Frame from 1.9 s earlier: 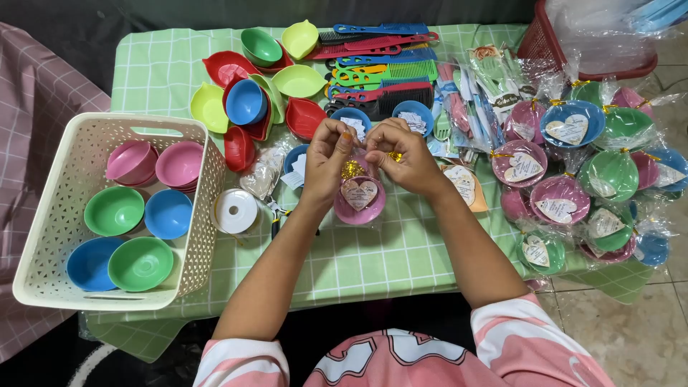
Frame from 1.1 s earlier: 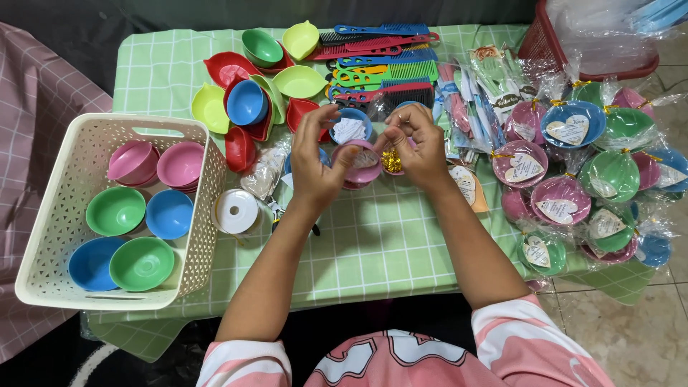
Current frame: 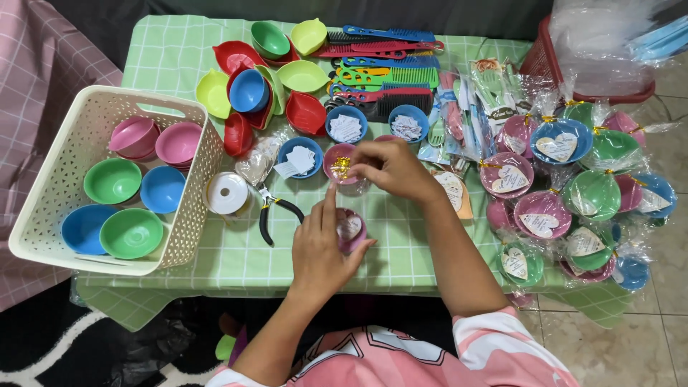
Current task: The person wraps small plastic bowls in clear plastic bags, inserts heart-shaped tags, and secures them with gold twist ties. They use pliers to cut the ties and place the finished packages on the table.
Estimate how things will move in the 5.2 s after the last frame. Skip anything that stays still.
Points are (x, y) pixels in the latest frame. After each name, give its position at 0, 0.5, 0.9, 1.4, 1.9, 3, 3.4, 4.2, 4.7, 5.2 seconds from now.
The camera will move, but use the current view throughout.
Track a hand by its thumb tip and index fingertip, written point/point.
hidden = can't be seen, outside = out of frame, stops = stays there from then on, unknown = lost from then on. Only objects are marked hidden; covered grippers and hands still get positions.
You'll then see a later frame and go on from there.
pink bowl with heart tag in clear bag: (348, 229) (382, 228) (384, 222) stops
black-handled pliers: (272, 206) (272, 206) (272, 206) (271, 204) (278, 205) (294, 205) (297, 206) (301, 208) (304, 197) (297, 201)
gold twist tie: hidden hidden hidden hidden hidden (271, 211) (274, 207) (255, 202) (258, 197) (272, 181)
left hand: (373, 240)/(332, 186) (370, 268)/(356, 221) (234, 238)/(253, 216) (213, 221)/(223, 199) (256, 201)/(241, 200) (268, 213)/(263, 216) (264, 210)/(267, 211) (250, 200)/(257, 199) (254, 200)/(258, 197) (256, 200)/(262, 199)
right hand: (349, 169)/(351, 167) (362, 172)/(355, 169) (387, 133)/(384, 130) (266, 279)/(247, 250) (273, 248)/(267, 218) (287, 209)/(284, 188) (299, 197)/(301, 187) (300, 233)/(296, 203) (297, 207)/(284, 198) (287, 206)/(277, 195)

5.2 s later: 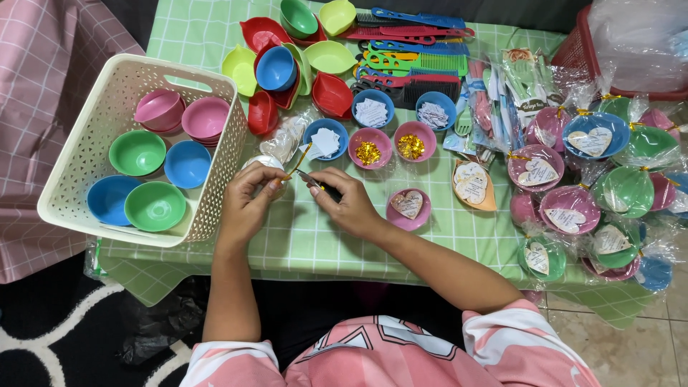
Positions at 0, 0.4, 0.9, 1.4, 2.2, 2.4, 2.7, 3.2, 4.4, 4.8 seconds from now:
black-handled pliers: (317, 185) (315, 186) (315, 188) (315, 189) (312, 194) (311, 191) (315, 191) (307, 201) (301, 189) (320, 183)
left hand: (283, 179)/(288, 178) (283, 180)/(291, 178) (284, 181)/(294, 180) (284, 182)/(291, 180) (290, 185)/(290, 186) (293, 187)/(294, 187) (305, 192)/(293, 184) (283, 180)/(286, 183) (286, 186)/(292, 184) (314, 195)/(326, 197)
right hand: (313, 187)/(303, 175) (309, 188)/(301, 177) (309, 189)/(299, 181) (307, 190)/(300, 187) (302, 193)/(303, 201) (301, 188)/(302, 203) (306, 190)/(306, 200) (301, 208)/(298, 191) (323, 200)/(299, 189) (353, 162)/(342, 155)

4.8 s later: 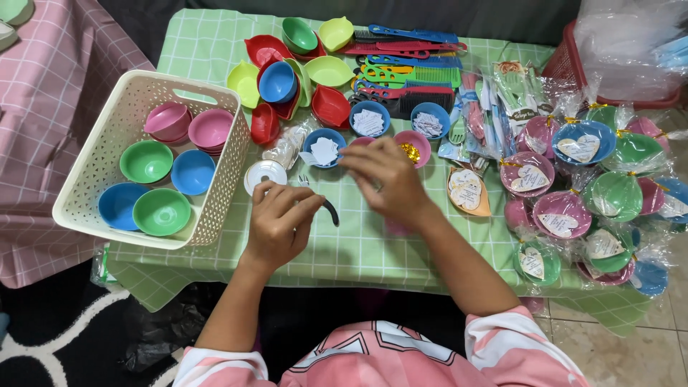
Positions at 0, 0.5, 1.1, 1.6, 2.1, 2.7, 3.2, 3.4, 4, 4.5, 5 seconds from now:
pink bowl with heart tag in clear bag: (399, 223) (410, 207) (403, 177) (403, 170) (395, 150) (380, 147) (392, 143) (395, 143) (401, 146) (389, 153) (389, 155)
left hand: (311, 199)/(322, 202) (386, 106)/(382, 100) (403, 153)/(408, 137) (403, 147)/(401, 159) (387, 127)/(386, 135) (396, 137)/(388, 138) (394, 132)/(387, 128) (395, 132)/(392, 126) (387, 128)/(379, 110) (390, 132)/(392, 128) (391, 131)/(397, 131)
right hand: (349, 170)/(338, 162) (388, 163)/(399, 162) (397, 149)/(390, 150) (408, 137)/(406, 131) (391, 148)/(386, 109) (383, 152)/(377, 123) (400, 135)/(385, 129) (405, 133)/(389, 130) (413, 125)/(391, 127) (400, 131)/(388, 136) (393, 141)/(387, 141)

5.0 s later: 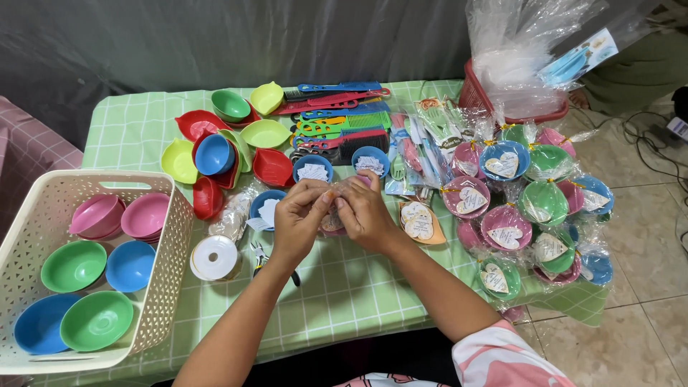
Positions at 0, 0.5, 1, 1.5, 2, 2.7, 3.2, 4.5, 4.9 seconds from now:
pink bowl with heart tag in clear bag: (332, 217) (327, 224) (327, 225) (336, 225) (334, 229) (331, 230) (336, 239) (332, 242) (334, 219)
gold twist tie: hidden (311, 214) (313, 214) (319, 201) (309, 206) (307, 206) (307, 197) (297, 202) (313, 209)
left hand: (331, 192)/(337, 190) (342, 207)/(323, 183) (320, 191)/(305, 176) (333, 200)/(334, 192) (330, 195)/(331, 188) (332, 199)/(332, 190) (343, 207)/(330, 182) (323, 191)/(324, 187) (322, 188)/(335, 191)
right hand: (337, 199)/(331, 199) (329, 211)/(328, 216) (331, 202)/(322, 205) (341, 195)/(332, 199) (334, 199)/(324, 200) (327, 211)/(332, 211) (333, 220)/(334, 228) (333, 216)/(338, 231) (340, 194)/(317, 175)

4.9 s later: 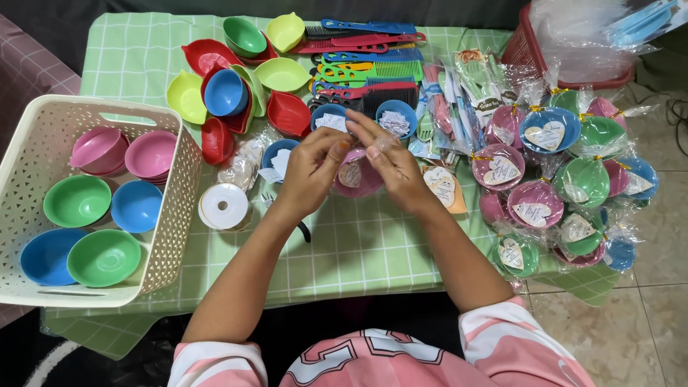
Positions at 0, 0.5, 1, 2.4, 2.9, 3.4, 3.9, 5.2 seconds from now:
pink bowl with heart tag in clear bag: (356, 174) (360, 195) (363, 195) (340, 201) (335, 207) (342, 202) (341, 196) (343, 189)
gold twist tie: (335, 161) (355, 173) hidden hidden hidden hidden hidden hidden
left hand: (346, 139)/(359, 144) (357, 169)/(368, 178) (359, 169)/(373, 163) (353, 174)/(357, 171) (356, 185)/(360, 175) (356, 180)/(357, 174) (355, 168)/(356, 167) (338, 157)/(341, 156)
right hand: (366, 147)/(342, 123) (357, 164)/(328, 137) (369, 159)/(335, 131) (349, 182)/(350, 167) (347, 180)/(353, 175) (361, 168)/(352, 161) (355, 156)/(355, 157) (345, 162)/(348, 160)

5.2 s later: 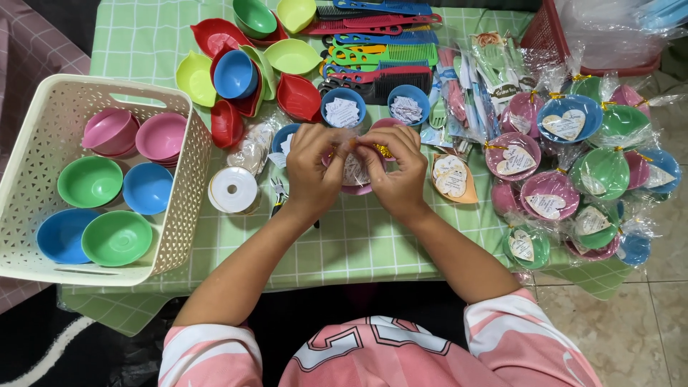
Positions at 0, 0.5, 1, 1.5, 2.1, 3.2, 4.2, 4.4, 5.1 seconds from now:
pink bowl with heart tag in clear bag: (354, 172) (355, 174) (356, 175) (350, 198) (346, 182) (350, 169) (352, 174) (355, 168) (354, 154)
gold twist tie: hidden hidden hidden hidden hidden (363, 144) (368, 154) (371, 147) (380, 146)
left hand: (350, 139)/(353, 138) (348, 138)/(352, 140) (348, 141)/(358, 138) (367, 167)/(354, 145) (361, 150)/(351, 136) (356, 141)/(357, 140) (364, 161)/(370, 171) (370, 160)/(376, 160) (380, 173)/(387, 163)
right hand: (357, 144)/(360, 142) (358, 146)/(355, 151) (363, 147)/(362, 139) (364, 171)/(354, 156) (357, 156)/(363, 152) (366, 143)/(368, 149) (368, 149)/(376, 151) (371, 142)/(377, 144) (377, 136)/(384, 140)

